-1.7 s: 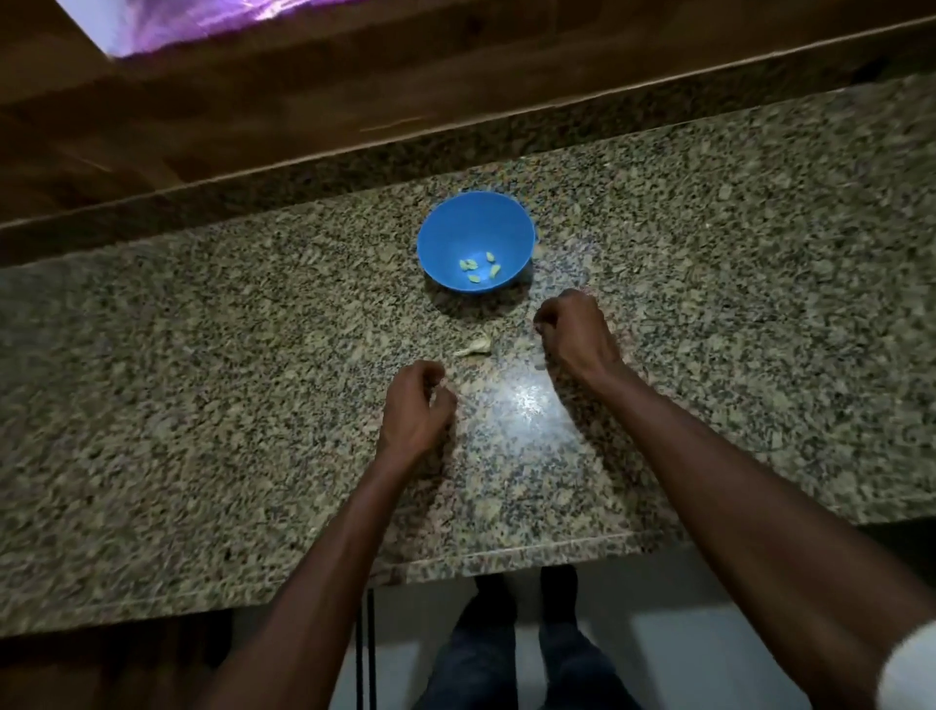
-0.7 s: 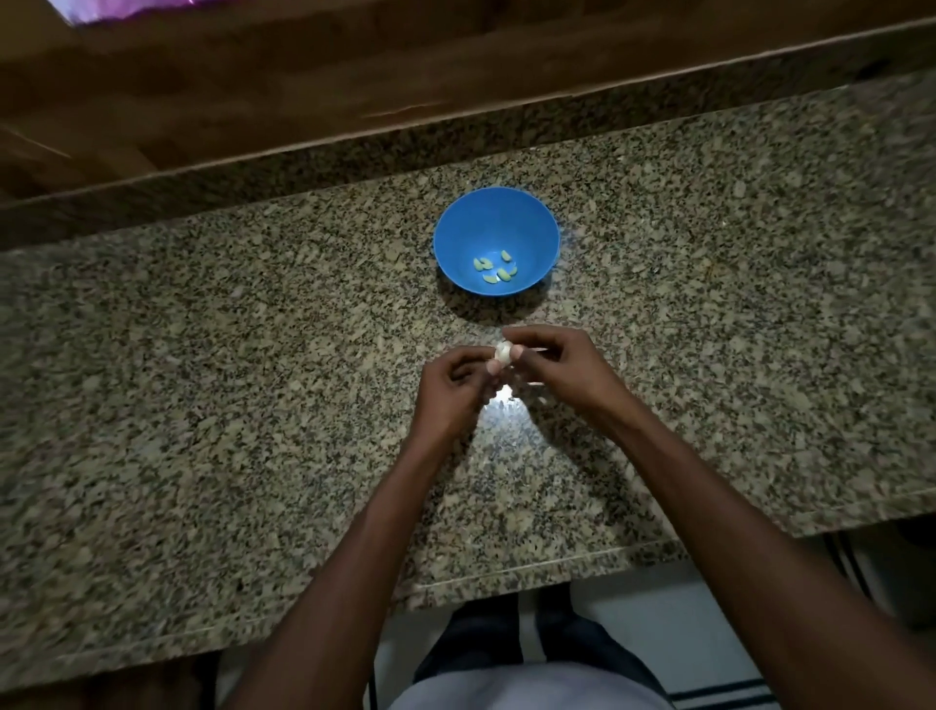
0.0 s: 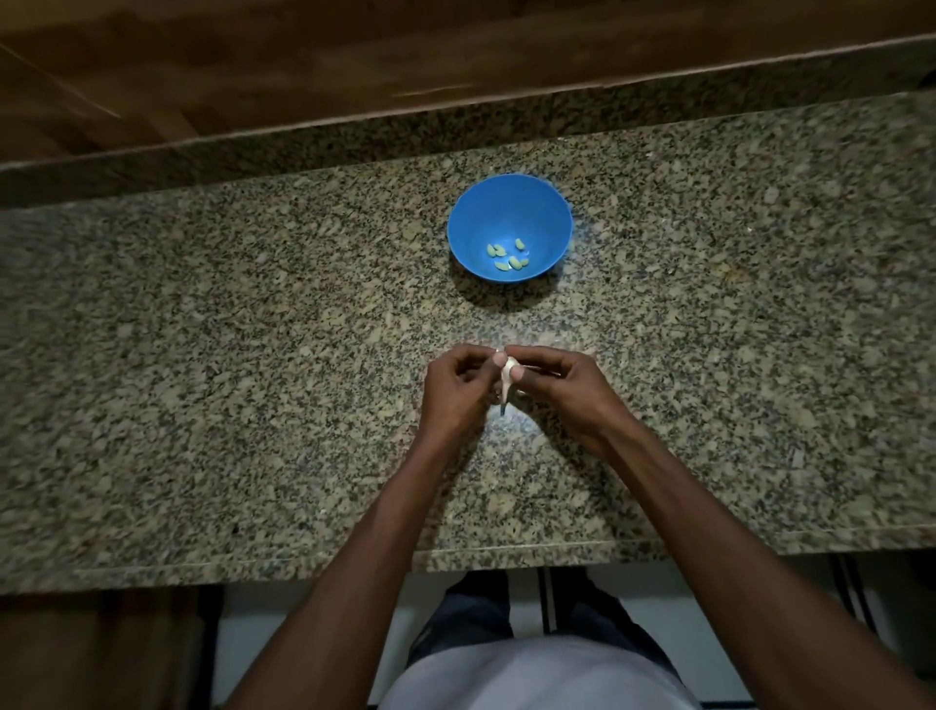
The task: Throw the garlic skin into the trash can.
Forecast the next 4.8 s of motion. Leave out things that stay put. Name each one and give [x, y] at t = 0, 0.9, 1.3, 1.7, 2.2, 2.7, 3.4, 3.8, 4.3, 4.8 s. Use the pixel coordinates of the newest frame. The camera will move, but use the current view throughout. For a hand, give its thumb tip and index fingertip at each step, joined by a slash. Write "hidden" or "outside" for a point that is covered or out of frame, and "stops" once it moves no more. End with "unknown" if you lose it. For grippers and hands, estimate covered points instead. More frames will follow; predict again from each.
garlic bulb remnant with papery skin and stalk: [509, 372] [510, 380] [512, 383] [507, 384] [503, 386] [503, 388] [502, 387] [498, 396] stops
left hand: [499, 359]/[498, 364] [519, 384]/[498, 376] [513, 387]/[503, 376] [505, 389]/[504, 377] [504, 396]/[491, 385] [502, 399]/[491, 386] [505, 387]/[482, 370] [502, 401]/[491, 384] stops
right hand: [512, 373]/[506, 355] [516, 390]/[513, 372] [514, 391]/[513, 374] [508, 391]/[508, 381] [509, 393]/[507, 376] [511, 394]/[502, 376] [505, 390]/[505, 378] [511, 395]/[499, 387] [505, 396]/[501, 378] [498, 399]/[502, 384]

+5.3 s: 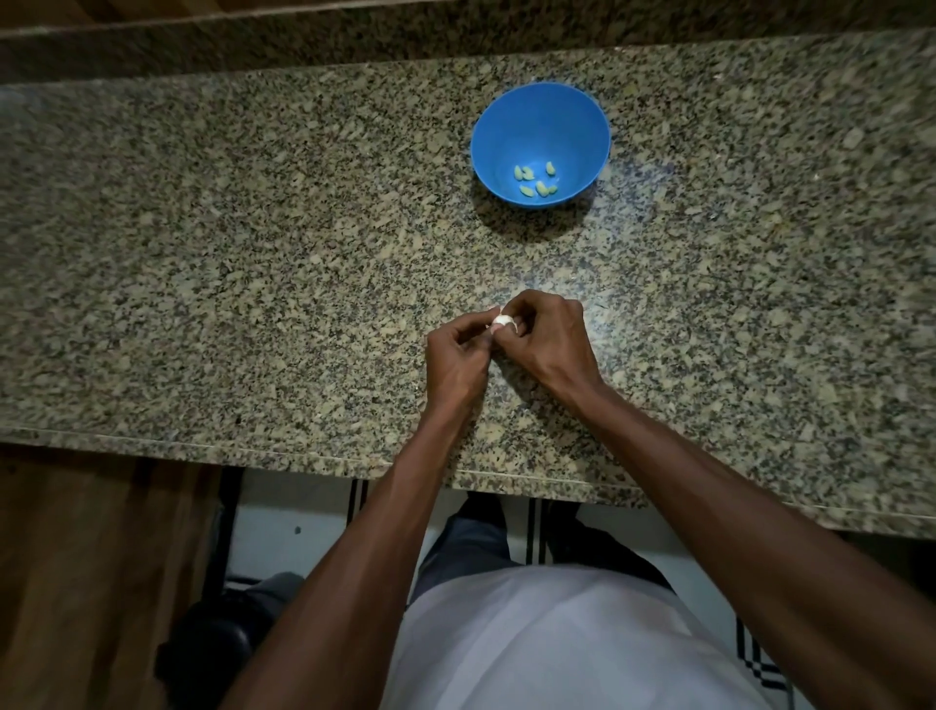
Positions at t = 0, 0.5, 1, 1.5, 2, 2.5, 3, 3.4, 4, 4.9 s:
garlic bulb remnant with papery skin and stalk: [502, 322] [499, 319] [475, 317] [479, 323] [480, 324] [449, 316] stops
small garlic clove with skin: hidden [512, 316] [526, 314] [530, 316] [533, 302] [533, 302] [535, 302] [555, 308] hidden hidden
left hand: [491, 338]/[495, 317] [499, 325]/[497, 307] [476, 323]/[476, 301] [464, 304]/[467, 274] [474, 285]/[473, 280] [538, 326]/[533, 312] [536, 320]/[532, 310] [523, 329]/[519, 284] [528, 332]/[515, 321] [520, 322]/[514, 321]
right hand: [501, 326]/[506, 320] [509, 316]/[503, 307] [531, 316]/[527, 312] [542, 310]/[533, 306] [539, 305]/[533, 288] [529, 299]/[522, 293] [529, 306]/[525, 298] [565, 310]/[555, 302] [545, 339]/[555, 329] [556, 376]/[553, 350]

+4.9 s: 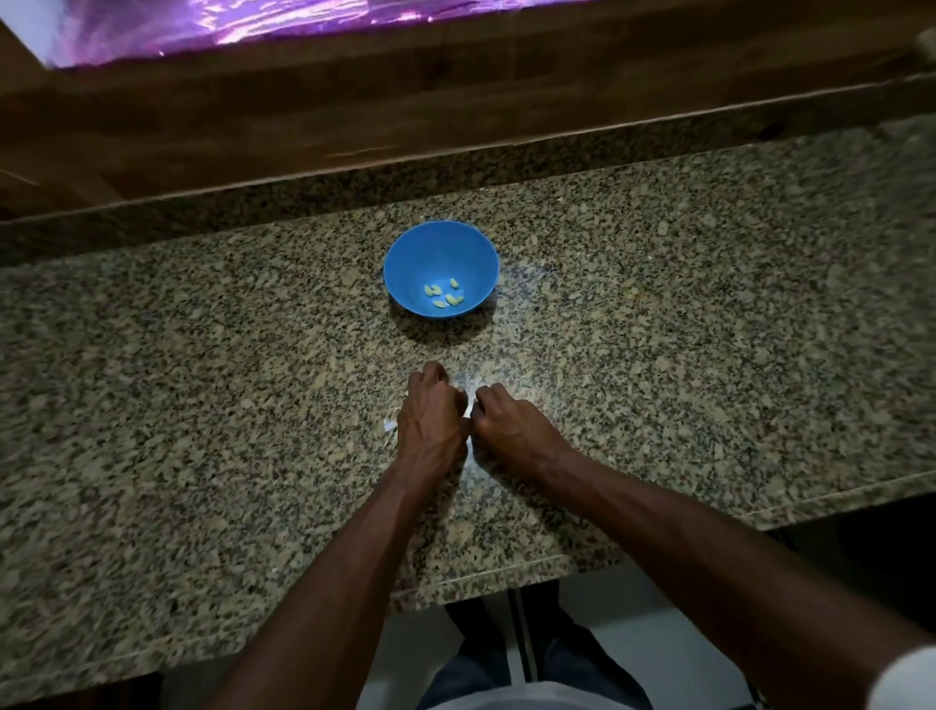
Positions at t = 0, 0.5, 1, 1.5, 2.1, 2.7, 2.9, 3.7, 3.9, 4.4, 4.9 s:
left hand: [462, 417]/[457, 417] [458, 407]/[461, 410] [481, 415]/[469, 396] [459, 399]/[458, 399] [459, 407]/[464, 411] [474, 405]/[465, 398] [470, 410]/[464, 405] [469, 407]/[463, 408] [470, 408]/[467, 409] [456, 395]/[465, 405] [470, 402]/[464, 386]
right hand: [507, 458]/[499, 435] [474, 410]/[470, 396] [487, 396]/[479, 404] [467, 400]/[474, 408] [474, 407]/[472, 409] [482, 395]/[482, 400] [487, 396]/[479, 401] [481, 404]/[478, 394] [475, 411]/[472, 402] [468, 399]/[468, 396] [480, 400]/[472, 394]

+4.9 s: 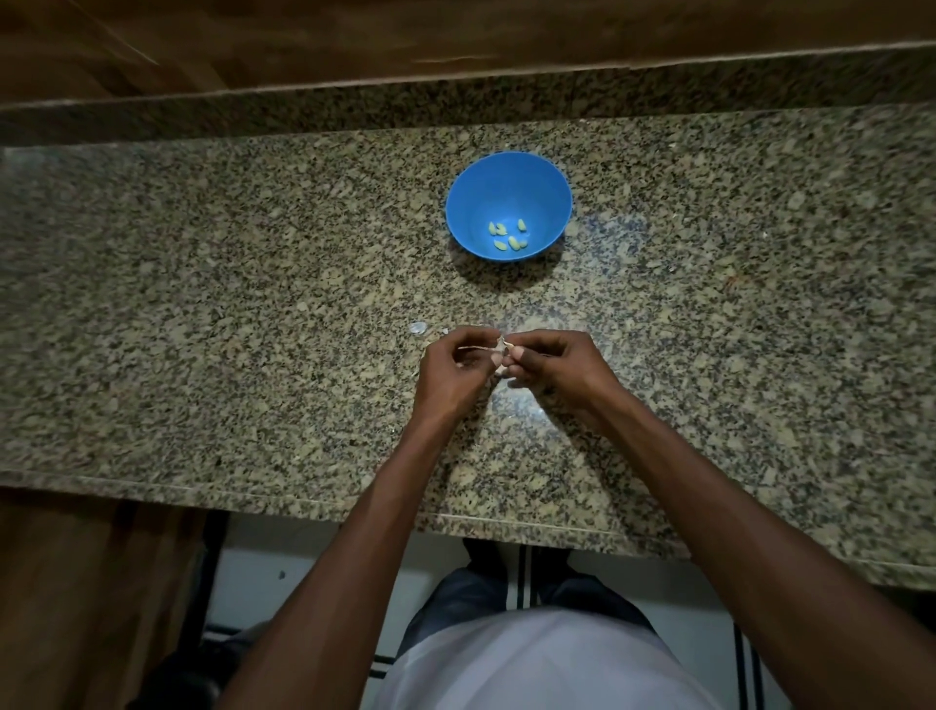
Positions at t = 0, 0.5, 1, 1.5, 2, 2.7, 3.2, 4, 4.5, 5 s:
left hand: [500, 355]/[498, 337] [487, 336]/[487, 342] [483, 344]/[487, 347] [495, 351]/[497, 343] [494, 353]/[491, 343] [480, 343]/[481, 347] [484, 333]/[488, 354] [480, 347]/[490, 356] [497, 355]/[489, 347] [494, 356]/[486, 351]

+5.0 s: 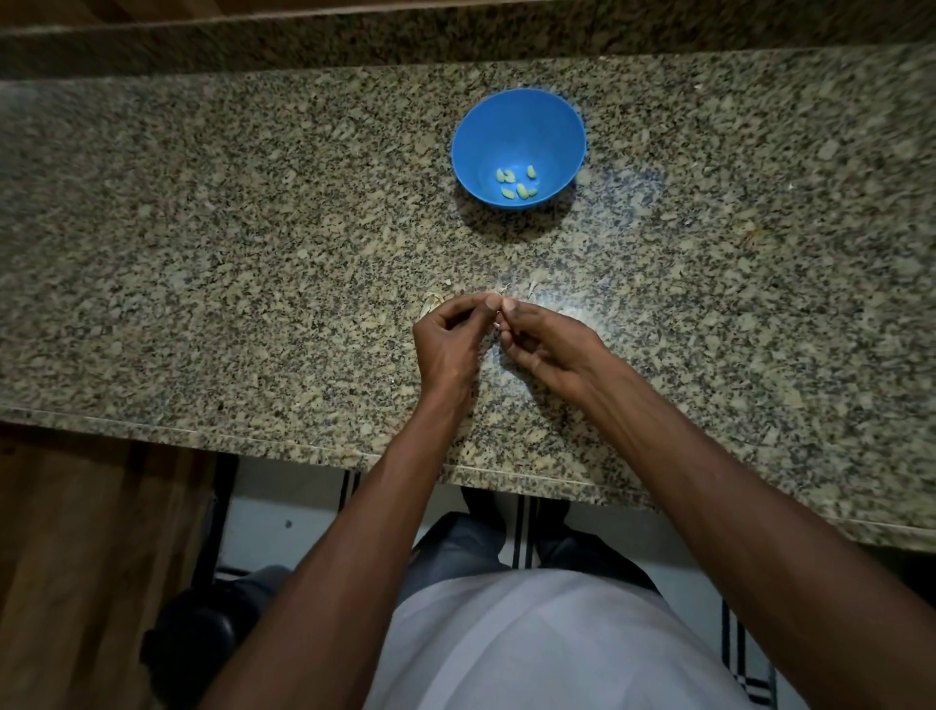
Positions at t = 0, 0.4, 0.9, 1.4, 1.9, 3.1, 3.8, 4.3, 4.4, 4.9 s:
left hand: [496, 307]/[488, 302] [490, 303]/[486, 306] [490, 279]/[486, 287] [491, 301]/[496, 296] [501, 294]/[502, 289] [500, 291]/[498, 292] [502, 312]/[498, 291] [501, 315]/[498, 306] [496, 319]/[498, 310] [492, 315]/[498, 313]
right hand: [504, 311]/[495, 309] [495, 307]/[492, 296] [494, 288]/[495, 282] [507, 297]/[513, 294] [509, 297]/[515, 295] [505, 305]/[508, 293] [521, 301]/[517, 301] [507, 312]/[512, 302] stops

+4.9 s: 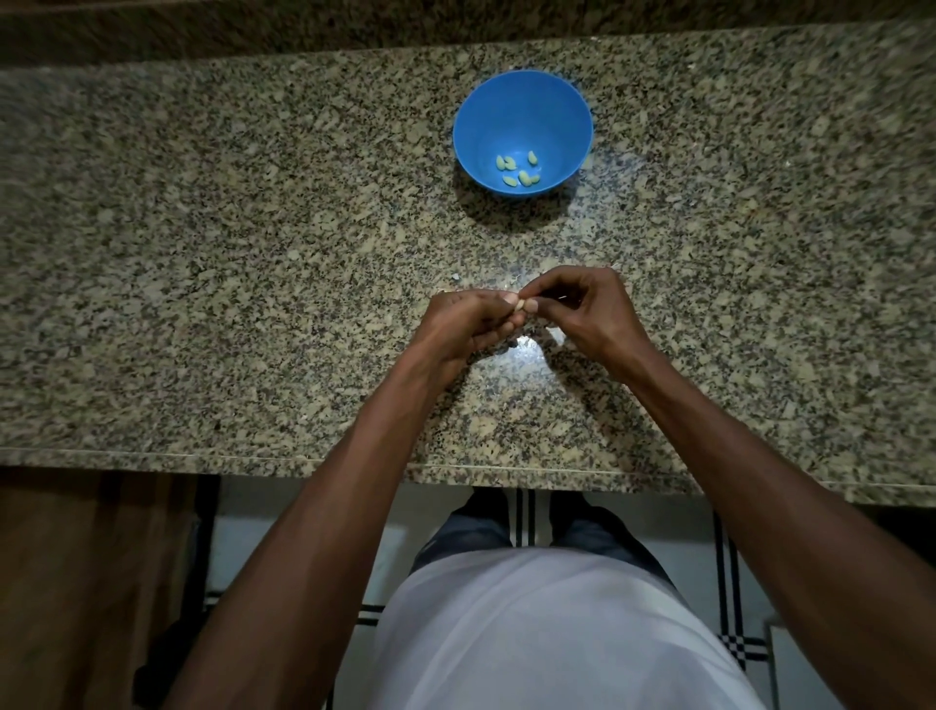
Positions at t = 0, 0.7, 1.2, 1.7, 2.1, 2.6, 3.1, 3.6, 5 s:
left hand: [510, 309]/[515, 306] [518, 305]/[515, 298] [519, 320]/[507, 310] [511, 325]/[509, 312] [526, 311]/[524, 315] [521, 310]/[516, 305] [513, 320]/[514, 324] [509, 307]/[510, 304] [534, 306]/[524, 299]
right hand: [529, 307]/[526, 297] [530, 309]/[535, 295] [528, 316]/[522, 308] [537, 323]/[542, 299] [536, 319]/[548, 275] [532, 315]/[555, 283] [536, 317]/[531, 274] [534, 307]/[545, 283] [532, 303]/[535, 304]

